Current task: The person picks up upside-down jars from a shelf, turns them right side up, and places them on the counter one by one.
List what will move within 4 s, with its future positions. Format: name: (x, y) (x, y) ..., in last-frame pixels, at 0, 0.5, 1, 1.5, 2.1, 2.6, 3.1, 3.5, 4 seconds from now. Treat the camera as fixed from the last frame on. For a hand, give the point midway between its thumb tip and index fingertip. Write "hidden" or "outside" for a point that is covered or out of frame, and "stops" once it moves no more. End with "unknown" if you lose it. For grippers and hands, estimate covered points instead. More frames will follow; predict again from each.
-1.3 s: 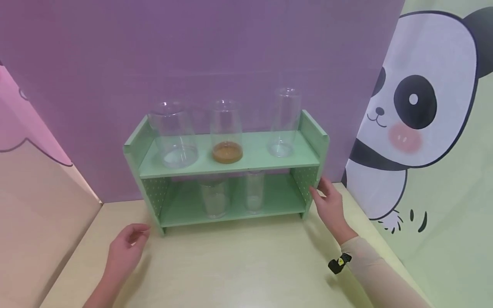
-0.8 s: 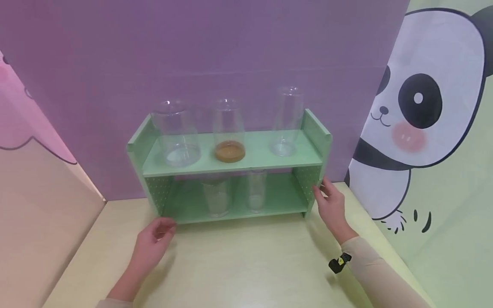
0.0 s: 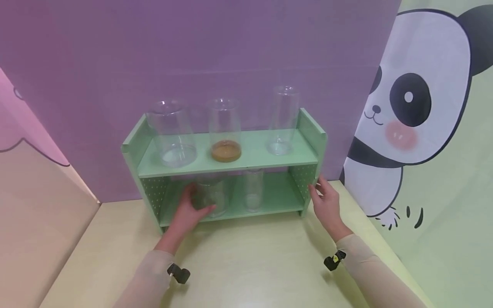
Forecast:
wide clear plastic jar with lid: (213, 195) (213, 196) (215, 203) (220, 217) (228, 230) (242, 237) (248, 227) (245, 229) (242, 228)
left hand: (200, 193) (204, 193) (206, 205) (213, 220) (220, 231) (234, 237) (228, 237) (217, 229) (214, 220)
right hand: (302, 177) (302, 177) (302, 176) (302, 176) (277, 195) (235, 219) (253, 212) (259, 221) (252, 235)

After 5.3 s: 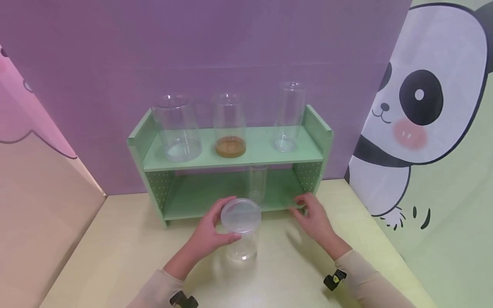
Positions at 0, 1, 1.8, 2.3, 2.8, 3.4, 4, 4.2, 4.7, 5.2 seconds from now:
wide clear plastic jar with lid: (241, 231) (235, 233) (195, 226) (181, 226) stops
left hand: (233, 214) (226, 216) (183, 213) (168, 213) (167, 216) (166, 215) (134, 181) (134, 167) (136, 154) (137, 153)
right hand: (283, 203) (309, 171) (310, 170) (311, 170) (310, 170) (310, 170) (310, 170) (310, 170) (310, 170) (310, 178)

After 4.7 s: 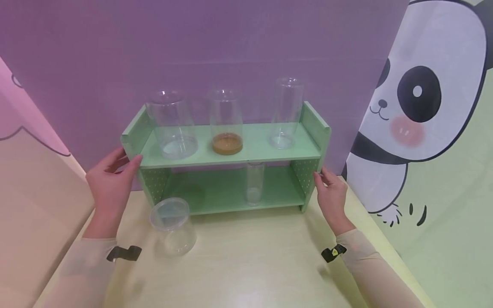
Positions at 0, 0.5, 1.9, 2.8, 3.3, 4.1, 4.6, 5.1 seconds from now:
slim clear plastic jar with lid: (255, 183) (255, 183) (256, 184) (248, 206) (241, 219) (237, 207) (246, 205) (252, 206)
left hand: (131, 151) (132, 150) (133, 150) (151, 166) (229, 193) (213, 191) (210, 206) (222, 224)
right hand: (307, 168) (308, 175) (248, 191) (244, 218) (238, 226) (249, 214) (264, 198) (268, 188)

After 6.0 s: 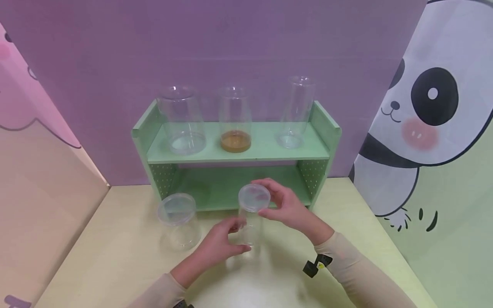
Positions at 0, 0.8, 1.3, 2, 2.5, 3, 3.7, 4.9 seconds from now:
slim clear plastic jar with lid: (252, 217) (252, 220) (253, 223) (246, 222) (223, 213) (212, 213) stops
left hand: (242, 232) (186, 181) (139, 149) (143, 147) stops
right hand: (247, 197) (248, 199) (248, 201) (240, 200) (218, 194) (205, 197) (204, 197) (287, 139)

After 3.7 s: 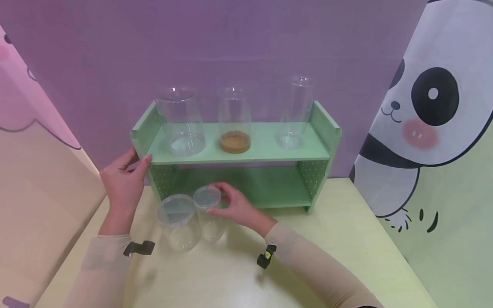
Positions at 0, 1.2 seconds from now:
right hand: (204, 198) (286, 139)

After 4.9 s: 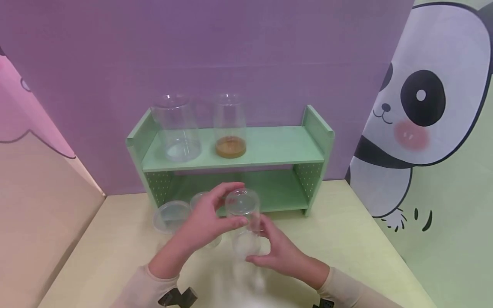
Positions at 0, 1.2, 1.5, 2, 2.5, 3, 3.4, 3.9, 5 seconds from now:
tall clear plastic jar with lid: (244, 224) (247, 213) (252, 214) (254, 225) (253, 228) (255, 228) (255, 229) (256, 228) (236, 215)
left hand: (239, 199) (207, 218) (221, 233) (240, 245) (245, 246) (229, 234) (153, 185) (138, 155) (140, 158)
right hand: (241, 233) (270, 203) (269, 190) (251, 200) (247, 206) (249, 204) (249, 205) (248, 203) (231, 194)

